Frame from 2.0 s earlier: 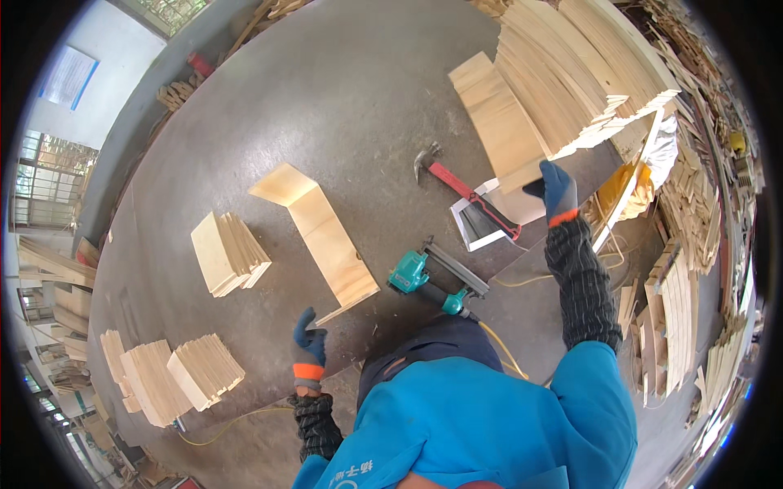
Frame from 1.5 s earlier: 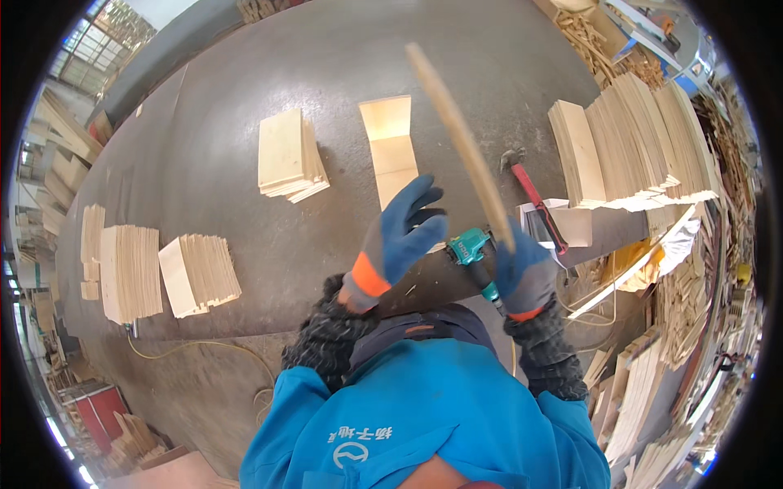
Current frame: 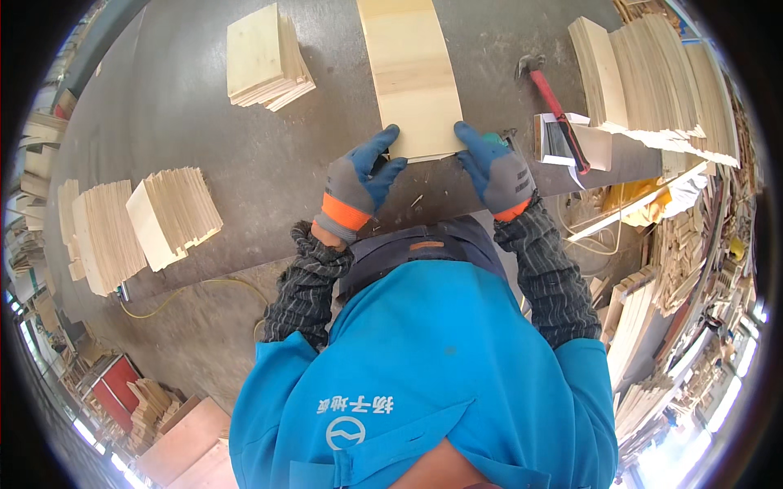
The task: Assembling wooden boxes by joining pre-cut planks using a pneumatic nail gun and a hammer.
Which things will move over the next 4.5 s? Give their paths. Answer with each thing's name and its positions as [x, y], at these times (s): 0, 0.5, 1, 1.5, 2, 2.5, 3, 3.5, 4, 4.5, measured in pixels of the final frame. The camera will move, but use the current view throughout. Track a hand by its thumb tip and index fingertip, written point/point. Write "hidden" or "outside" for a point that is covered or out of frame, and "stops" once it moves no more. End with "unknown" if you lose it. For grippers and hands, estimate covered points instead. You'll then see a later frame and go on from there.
teal pneumatic nail gun: [494, 141] [494, 141] [494, 141] [494, 141] [494, 141] [495, 163] [502, 161] [524, 193] [517, 191] [515, 190]
left hand: [405, 164]/[396, 129] [402, 163]/[396, 136] [406, 165]/[401, 140] [412, 168]/[406, 143] [434, 162]/[434, 139] [433, 163]/[434, 149] [435, 159]/[435, 149] stops
right hand: [465, 159]/[461, 126] [474, 161]/[459, 132] [474, 162]/[461, 129] [474, 165]/[461, 133] [472, 164]/[460, 133] [485, 188]/[502, 152] [500, 192]/[513, 168] [519, 227]/[513, 203] [509, 225]/[505, 199] [505, 225]/[500, 203]

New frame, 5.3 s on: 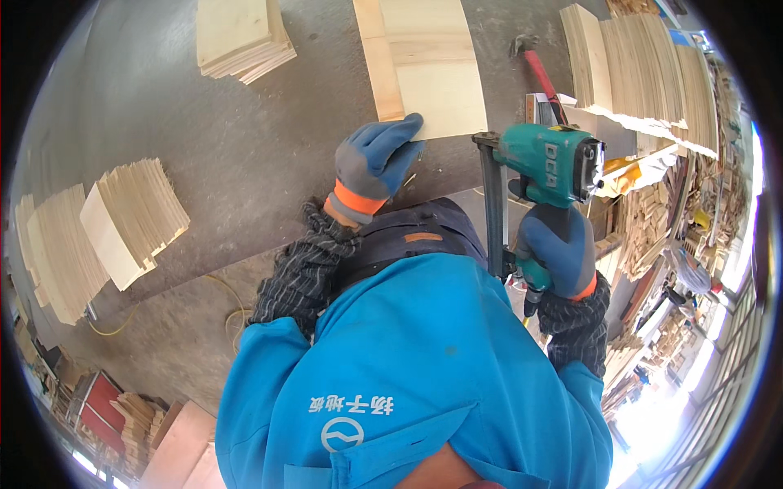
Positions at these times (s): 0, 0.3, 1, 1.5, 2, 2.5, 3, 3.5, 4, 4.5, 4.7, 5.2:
teal pneumatic nail gun: [538, 188] [530, 178] [518, 175] [518, 173] [517, 173] [518, 172] [518, 171] [521, 172] [539, 166] [543, 165] [553, 163] [564, 162]
left hand: [420, 145]/[420, 121] [450, 141]/[448, 125] [449, 143]/[446, 128] stops
right hand: [532, 225]/[520, 197] [522, 215]/[515, 197] [512, 213]/[508, 193] [513, 212]/[504, 194] [511, 212]/[509, 198] [511, 214]/[510, 202] [512, 212]/[510, 202] [512, 213]/[509, 198] [534, 203]/[519, 179] [537, 203]/[521, 174] [544, 196]/[532, 183] [557, 192]/[542, 178]

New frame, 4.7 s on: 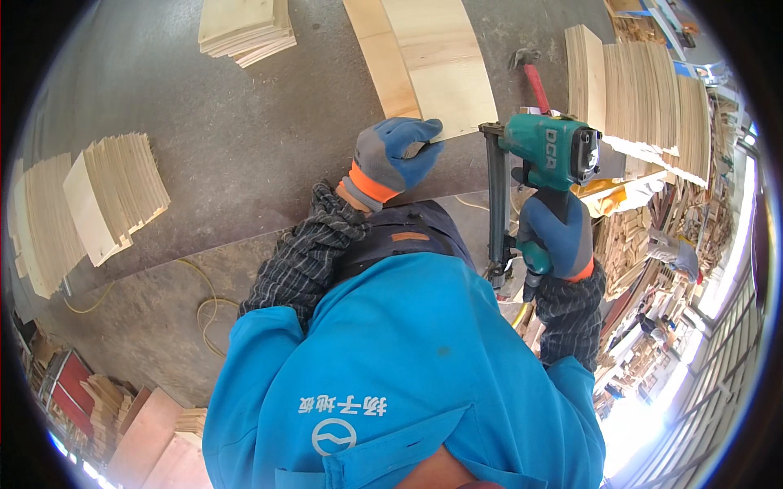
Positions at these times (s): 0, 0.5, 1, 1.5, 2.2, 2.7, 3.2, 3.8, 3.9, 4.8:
long plywood plank: [437, 46] [438, 46] [442, 48] [438, 44] [436, 47] [436, 46] [435, 44] [421, 31] [413, 18] [409, 10]
U-shaped wooden box frame: [385, 59] [386, 58] [388, 60] [382, 53] [383, 55] [382, 55] [383, 52] hidden hidden [409, 104]
teal pneumatic nail gun: [542, 175] [553, 174] [566, 181] [551, 189] [548, 168] [543, 167] [568, 182] [485, 151] [480, 143] [477, 148]
red-handled claw hammer: [538, 89] [538, 89] [538, 89] [538, 89] [538, 89] [538, 89] [538, 89] [538, 89] [538, 89] [583, 90]
left hand: [440, 143]/[436, 132] [438, 143]/[433, 131] [436, 146]/[430, 120] [436, 97]/[425, 90] [433, 97]/[432, 98] [434, 98]/[432, 98] [434, 90]/[425, 76] [414, 63]/[406, 42] [407, 48]/[400, 31] [394, 34]/[395, 33]
right hand: [530, 206]/[519, 193] [544, 204]/[529, 189] [550, 209]/[538, 206] [537, 218]/[529, 195] [539, 204]/[523, 182] [532, 201]/[518, 176] [553, 207]/[548, 187] [475, 163]/[494, 149] [462, 156]/[487, 135] [566, 141]/[560, 141]

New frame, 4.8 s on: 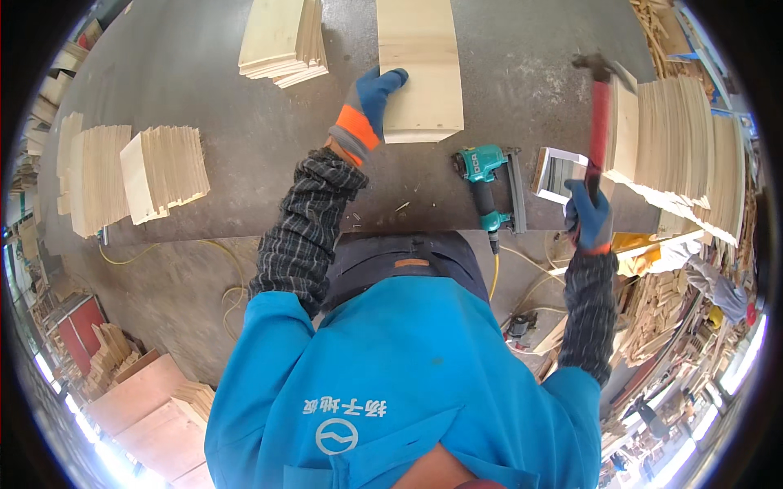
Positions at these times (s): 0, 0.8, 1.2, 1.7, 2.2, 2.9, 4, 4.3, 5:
long plywood plank: [418, 46] [430, 51] [432, 49] [431, 49] [431, 49] [428, 52] [417, 46] [421, 116] [476, 115]
U-shaped wooden box frame: [416, 137] [382, 58] [384, 56] [384, 56] [383, 56] [383, 57] [417, 143] [444, 145] [493, 151]
red-handled claw hammer: [598, 128] [557, 166] [556, 167] [608, 186] [604, 184] [515, 178] [556, 137] [561, 151] [561, 151]
left hand: [401, 70]/[408, 68] [428, 72]/[434, 70] [431, 71]/[439, 71] [431, 74]/[438, 70] [432, 76]/[441, 71] [431, 76]/[440, 70] [398, 95]/[399, 83] [364, 156]/[369, 147] [377, 102]/[387, 87]
right hand: [577, 184]/[573, 185] [526, 249]/[533, 243] [528, 245]/[526, 246] [543, 264]/[544, 246] [535, 259]/[538, 242] [510, 240]/[516, 244] [563, 172]/[573, 172] [517, 98]/[526, 92] [580, 126]/[579, 118]

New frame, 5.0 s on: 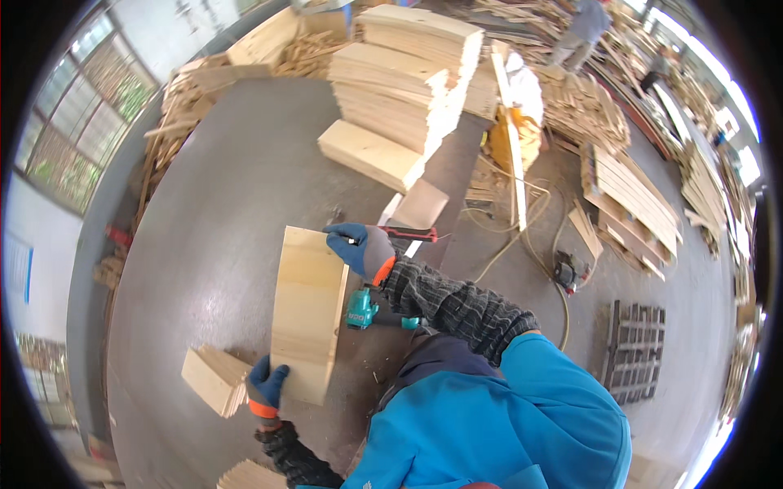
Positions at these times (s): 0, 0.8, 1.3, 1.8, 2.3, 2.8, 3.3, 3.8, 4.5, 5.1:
long plywood plank: [308, 315] [258, 291] [246, 312] [256, 324] [262, 321] stops
U-shaped wooden box frame: [339, 312] [276, 319] [314, 340] [311, 368] hidden hidden hidden hidden hidden hidden
teal pneumatic nail gun: [374, 313] [374, 313] [374, 313] [374, 313] [374, 313] [374, 313] [374, 313] [374, 313] [374, 313] [383, 297]
left hand: [282, 366]/[276, 353] [236, 325]/[223, 326] [277, 342]/[272, 331] [293, 374]/[271, 364] [314, 367]/[289, 358] [311, 370]/[290, 360] [310, 373]/[290, 362] [311, 372]/[291, 362] [321, 352]/[307, 348] [323, 350]/[312, 347]
right hand: [330, 243]/[328, 235] [300, 301]/[312, 273] [322, 338]/[325, 306] [326, 357]/[311, 337] [333, 331]/[322, 321] [342, 332]/[321, 330] [346, 335]/[324, 331] [346, 336]/[323, 330] [343, 333]/[320, 332] [391, 324]/[385, 284]

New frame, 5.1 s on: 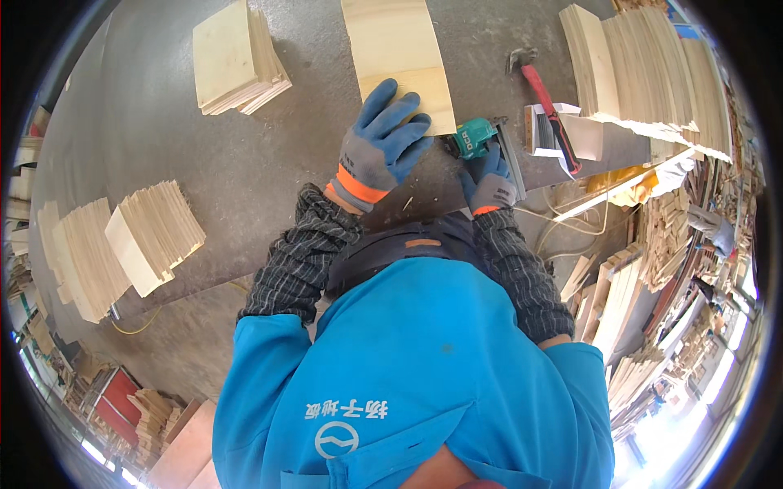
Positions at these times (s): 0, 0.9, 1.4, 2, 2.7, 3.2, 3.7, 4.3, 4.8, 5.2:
teal pneumatic nail gun: [483, 149] [519, 171] [515, 167] [533, 181] [543, 201] [487, 173] [475, 171] [497, 168] [497, 168] [509, 168]
left hand: [424, 137]/[425, 124] [428, 136]/[427, 126] [432, 135]/[428, 126] [432, 135]/[427, 125] [411, 142]/[408, 120] stops
right hand: [462, 174]/[499, 144] [510, 210]/[499, 192] [506, 209]/[494, 179] [520, 216]/[514, 209] [531, 233]/[530, 234] [479, 214]/[485, 204] [469, 212]/[474, 199] [487, 207]/[478, 177] [488, 204]/[480, 175] [501, 203]/[492, 175]

